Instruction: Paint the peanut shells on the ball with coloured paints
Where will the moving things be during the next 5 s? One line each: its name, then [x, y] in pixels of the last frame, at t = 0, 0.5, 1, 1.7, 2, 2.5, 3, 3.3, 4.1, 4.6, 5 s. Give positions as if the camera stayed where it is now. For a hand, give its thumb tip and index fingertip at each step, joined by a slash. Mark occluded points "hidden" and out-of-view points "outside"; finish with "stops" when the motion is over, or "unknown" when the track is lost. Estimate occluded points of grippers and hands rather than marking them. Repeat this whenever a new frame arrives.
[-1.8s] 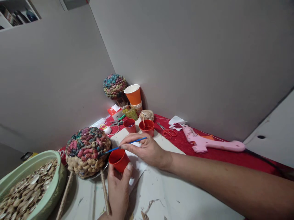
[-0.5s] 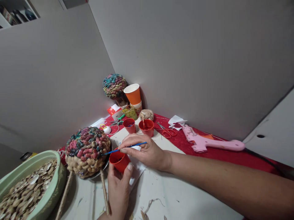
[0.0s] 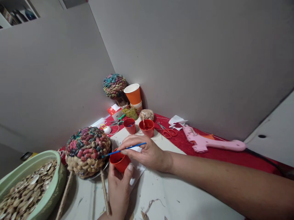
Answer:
blue paintbrush: [125, 149] [125, 149] [134, 137] [132, 146] [133, 146] [130, 139] [126, 141] [125, 142] [129, 138] [127, 139] [129, 136]
right hand: [122, 151]/[118, 152] [123, 150]/[119, 153] [131, 136]/[128, 137] [129, 147]/[126, 150] [129, 148]/[126, 151] [124, 135]/[130, 138] [122, 141]/[122, 143] [120, 143]/[119, 145] [123, 139]/[122, 141] [122, 139]/[122, 142] [125, 134]/[125, 139]

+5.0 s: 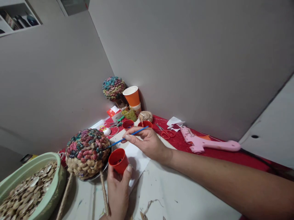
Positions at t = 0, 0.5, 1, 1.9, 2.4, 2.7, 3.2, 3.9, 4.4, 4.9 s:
red cup of dark paint: [119, 161] [120, 163] [122, 167] [122, 195] [74, 214] [75, 211] [87, 200] [91, 196] stops
blue paintbrush: [128, 137] [129, 139] [130, 152] [132, 165] [88, 188] [102, 181] [110, 172] [110, 180] [110, 185] [111, 183]
left hand: [128, 163]/[122, 157] [129, 164]/[121, 157] [130, 170]/[118, 158] [140, 217]/[123, 178] outside/[81, 188] [84, 216]/[76, 190] [94, 206]/[82, 189] [95, 201]/[84, 183] stops
right hand: [124, 136]/[124, 140] [125, 135]/[128, 141] [126, 152]/[128, 160] [127, 151]/[128, 162] [79, 190]/[89, 186] [94, 183]/[97, 182] [104, 173]/[103, 175] [106, 179]/[99, 184] [107, 182]/[100, 192] [108, 182]/[99, 190]

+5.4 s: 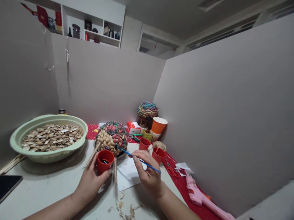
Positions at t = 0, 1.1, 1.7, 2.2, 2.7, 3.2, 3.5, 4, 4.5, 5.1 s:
red cup of dark paint: [105, 162] [113, 155] [113, 156] [113, 156] [112, 156] [111, 158] [111, 158] stops
blue paintbrush: [139, 159] [146, 149] [144, 154] [142, 154] [144, 155] [145, 156] [144, 157] [145, 156] [144, 155] [137, 147]
left hand: [109, 167]/[101, 151] [116, 160]/[109, 146] [116, 163]/[113, 147] [116, 162]/[115, 148] [115, 163]/[113, 149] [114, 165]/[113, 150] [115, 165]/[111, 146] [115, 165]/[113, 147] [118, 164]/[113, 149] [117, 166]/[116, 152]
right hand: [135, 158]/[132, 158] [141, 146]/[137, 144] [139, 151]/[135, 148] [139, 152]/[134, 149] [140, 152]/[135, 149] [141, 152]/[135, 150] [140, 154]/[135, 152] [140, 152]/[135, 150] [140, 152]/[135, 149] [133, 146]/[129, 143]

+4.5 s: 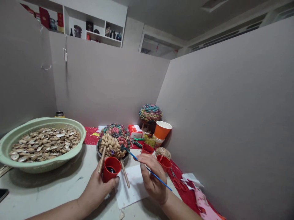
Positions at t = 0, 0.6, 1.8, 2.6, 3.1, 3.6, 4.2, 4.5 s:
blue paintbrush: [147, 169] [139, 159] [138, 171] [138, 170] [140, 176] [135, 168] [133, 176] [130, 176]
left hand: [117, 176]/[112, 158] [116, 179]/[115, 162] [116, 180]/[116, 163] [116, 180]/[115, 164] [115, 180]/[116, 164] [115, 181]/[116, 164] [115, 183]/[117, 166] [115, 185]/[117, 166]
right hand: [142, 164]/[137, 161] [135, 156]/[130, 153] [136, 168]/[127, 161] [134, 167]/[125, 159] [137, 172]/[128, 166] [134, 167]/[125, 159] [129, 176]/[126, 178] [126, 178]/[122, 179]

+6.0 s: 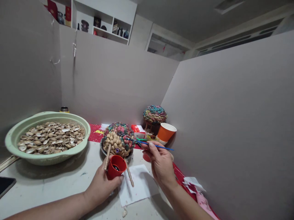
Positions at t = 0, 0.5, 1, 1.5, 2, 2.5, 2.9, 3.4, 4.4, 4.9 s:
blue paintbrush: [151, 145] [146, 145] [153, 151] [148, 150] [152, 160] [146, 152] [153, 160] [153, 161] [159, 158] [157, 154]
left hand: [120, 176]/[118, 159] [121, 176]/[119, 159] [120, 177]/[120, 161] [121, 178]/[120, 160] [120, 179]/[121, 163] [120, 178]/[121, 162] [121, 178]/[121, 162] [122, 174]/[118, 158] [124, 171]/[119, 158] [125, 170]/[120, 159]
right hand: [150, 142]/[149, 143] [144, 142]/[143, 144] [149, 147]/[147, 149] [142, 147]/[140, 147] [146, 157]/[143, 156] [141, 150]/[138, 149] [146, 157]/[142, 155] [150, 158]/[146, 157] [157, 155]/[153, 156] [155, 151]/[151, 154]

